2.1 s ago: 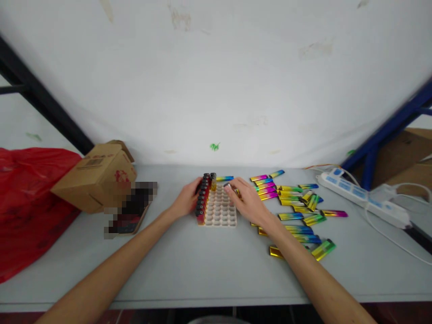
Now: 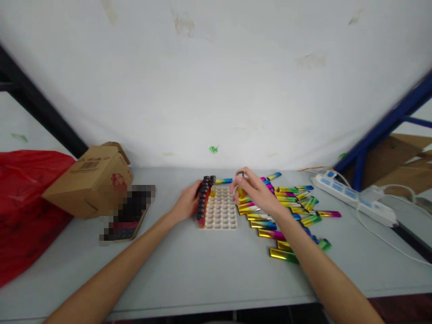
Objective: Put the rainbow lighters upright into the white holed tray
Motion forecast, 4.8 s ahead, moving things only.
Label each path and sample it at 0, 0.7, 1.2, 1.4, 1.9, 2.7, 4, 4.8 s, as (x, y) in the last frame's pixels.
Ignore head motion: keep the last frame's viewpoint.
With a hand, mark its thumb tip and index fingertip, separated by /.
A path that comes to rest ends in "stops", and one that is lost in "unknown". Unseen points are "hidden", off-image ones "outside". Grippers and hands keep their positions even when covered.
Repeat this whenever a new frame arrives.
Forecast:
rainbow lighter: (241, 184) (229, 200) (229, 201) (229, 201) (222, 200) (214, 192) stops
left hand: (205, 194)/(210, 187) (206, 194)/(210, 187) (205, 194)/(210, 188) (205, 194)/(210, 188) (205, 194)/(210, 188) (205, 194)/(211, 187) (120, 225)/(93, 238) (123, 207)/(111, 210)
right hand: (238, 177)/(236, 182) (226, 190)/(232, 209) (226, 189)/(232, 209) (227, 189)/(231, 209) (217, 195)/(221, 197) (218, 191)/(223, 190) (275, 182)/(273, 186) (290, 182)/(287, 184)

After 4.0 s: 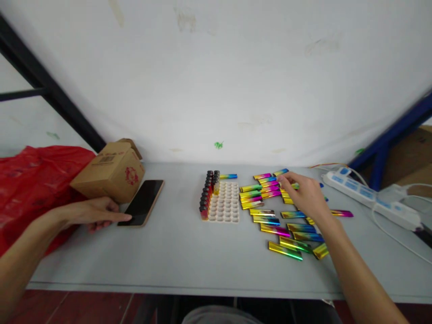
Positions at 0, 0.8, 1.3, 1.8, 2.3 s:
left hand: (133, 213)/(111, 223) (135, 196)/(125, 200) (193, 164)/(201, 160) (212, 166)/(220, 169) (210, 165)/(218, 172)
right hand: (279, 178)/(277, 182) (295, 179)/(293, 181) (283, 190)/(279, 186) (300, 195)/(294, 189) (297, 194)/(293, 188)

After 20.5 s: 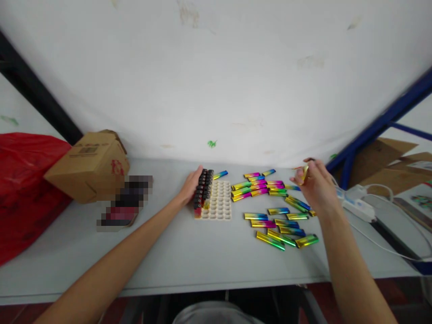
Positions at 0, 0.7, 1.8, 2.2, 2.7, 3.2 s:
rainbow lighter: (304, 174) (233, 193) (232, 195) (232, 195) (219, 200) (212, 205)
right hand: (308, 162)/(304, 163) (224, 192)/(235, 205) (222, 193)/(232, 204) (224, 194)/(231, 203) (217, 198)/(220, 205) (214, 204)/(214, 205)

